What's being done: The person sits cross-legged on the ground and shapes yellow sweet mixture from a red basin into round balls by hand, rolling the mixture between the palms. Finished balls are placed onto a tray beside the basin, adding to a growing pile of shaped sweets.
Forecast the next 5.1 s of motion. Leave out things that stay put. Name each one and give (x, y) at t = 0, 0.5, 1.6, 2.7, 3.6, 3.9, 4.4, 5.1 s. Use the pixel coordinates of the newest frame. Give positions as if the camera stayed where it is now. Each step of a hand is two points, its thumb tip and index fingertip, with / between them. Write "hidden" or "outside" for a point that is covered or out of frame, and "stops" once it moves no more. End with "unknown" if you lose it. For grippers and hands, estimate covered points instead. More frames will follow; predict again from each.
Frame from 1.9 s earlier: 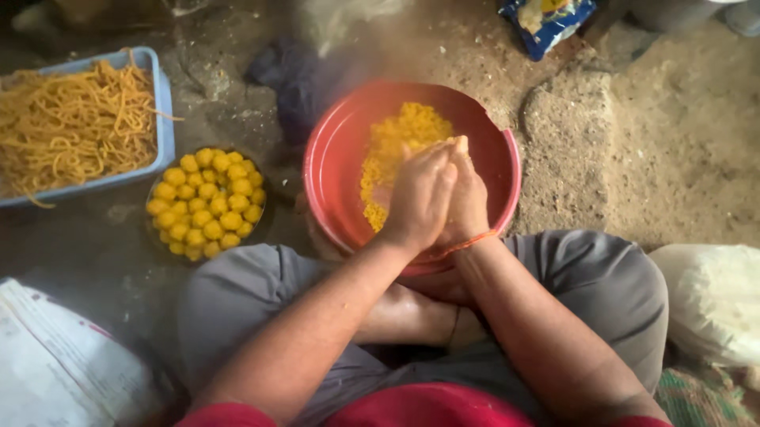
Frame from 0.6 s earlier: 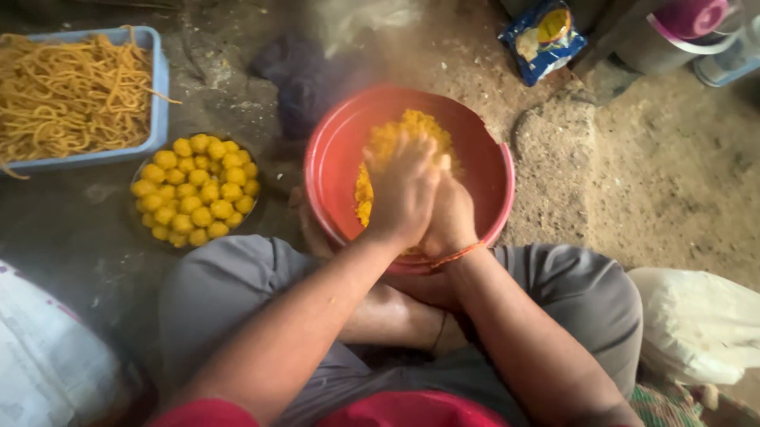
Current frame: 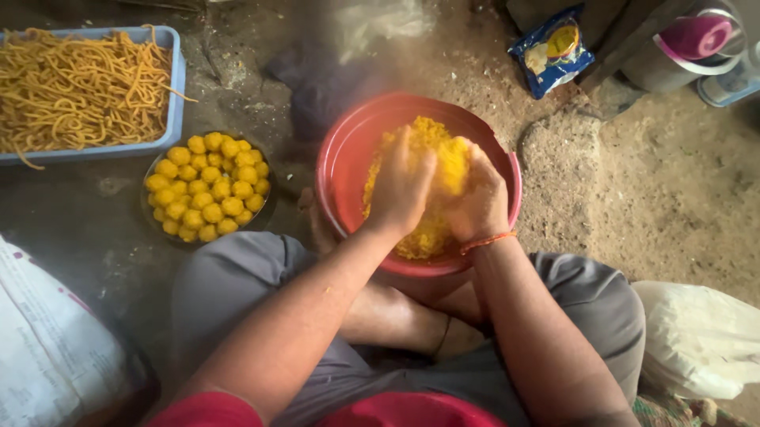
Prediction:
yellow sweet ball: (449, 166) (453, 175) hidden hidden (391, 169) (402, 179) (402, 172) (410, 166)
left hand: (431, 155)/(406, 127) (444, 162)/(421, 124) (410, 157)/(430, 157) (415, 151)/(418, 165) (397, 138)/(404, 139) (418, 148)/(415, 145) (404, 136)/(414, 144) (432, 151)/(410, 180)
right hand: (475, 152)/(458, 141) (470, 145)/(451, 158) (426, 179)/(428, 153) (413, 208)/(409, 200) (477, 148)/(469, 159) (456, 166)/(450, 160) (433, 185)/(443, 180) (489, 138)/(481, 172)

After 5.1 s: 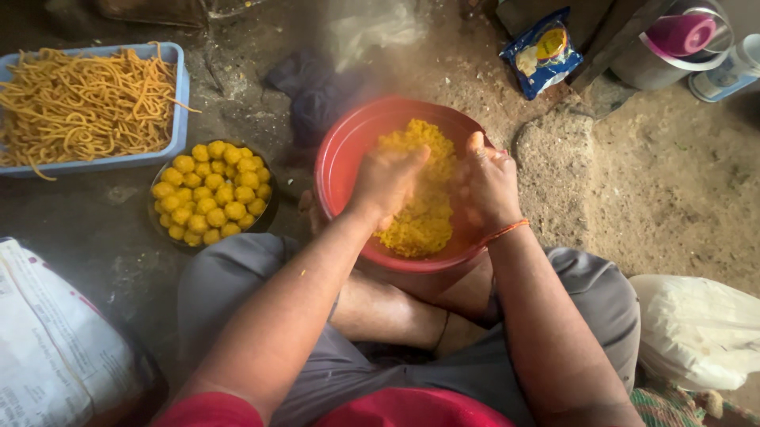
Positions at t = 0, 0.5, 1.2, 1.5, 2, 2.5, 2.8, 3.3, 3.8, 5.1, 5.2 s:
yellow sweet ball: hidden (488, 156) (488, 154) (485, 159) (481, 167) (465, 167) (471, 164) (482, 160) (451, 164) (459, 163) (478, 157)
left hand: (424, 149)/(403, 178) (400, 142)/(402, 133) (400, 136)/(399, 131) (425, 150)/(409, 178) (395, 130)/(402, 143) (413, 156)/(417, 152) (403, 136)/(407, 140) (402, 143)/(399, 138) (409, 154)/(416, 151) (404, 150)/(412, 144) (401, 142)/(402, 141)
right hand: (479, 136)/(473, 169) (501, 133)/(485, 137) (503, 136)/(484, 135) (478, 134)/(472, 169) (492, 132)/(480, 146) (474, 148)/(465, 140) (484, 130)/(475, 160) (495, 134)/(477, 144) (461, 157)/(459, 143) (469, 154)/(466, 145) (494, 131)/(480, 139)

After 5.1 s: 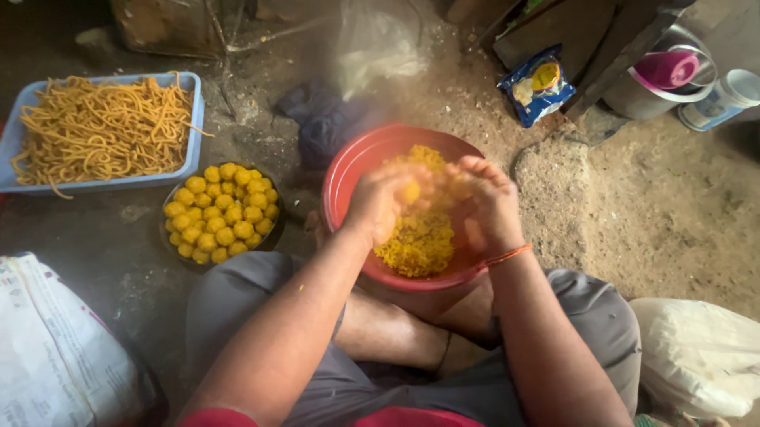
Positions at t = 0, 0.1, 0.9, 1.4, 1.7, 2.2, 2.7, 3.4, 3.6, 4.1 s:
yellow sweet ball: (408, 191) (403, 186) (402, 204) (401, 214) (264, 165) hidden hidden hidden hidden hidden
yellow sweet ball: (460, 187) (478, 181) hidden hidden hidden hidden hidden hidden hidden hidden
left hand: (407, 175)/(415, 169) (404, 167)/(405, 166) (410, 161)/(404, 183) (424, 173)/(419, 187) (287, 134)/(281, 142) (228, 167)/(224, 176) (196, 136)/(203, 140) (409, 155)/(403, 144) (358, 142)/(341, 130) (345, 156)/(340, 154)
right hand: (469, 179)/(466, 170) (492, 158)/(479, 165) (482, 161)/(480, 182) (465, 169)/(450, 179) (451, 174)/(445, 181) (422, 180)/(425, 190) (426, 184)/(430, 185) (429, 198)/(432, 186) (432, 216)/(441, 215) (349, 222)/(350, 211)

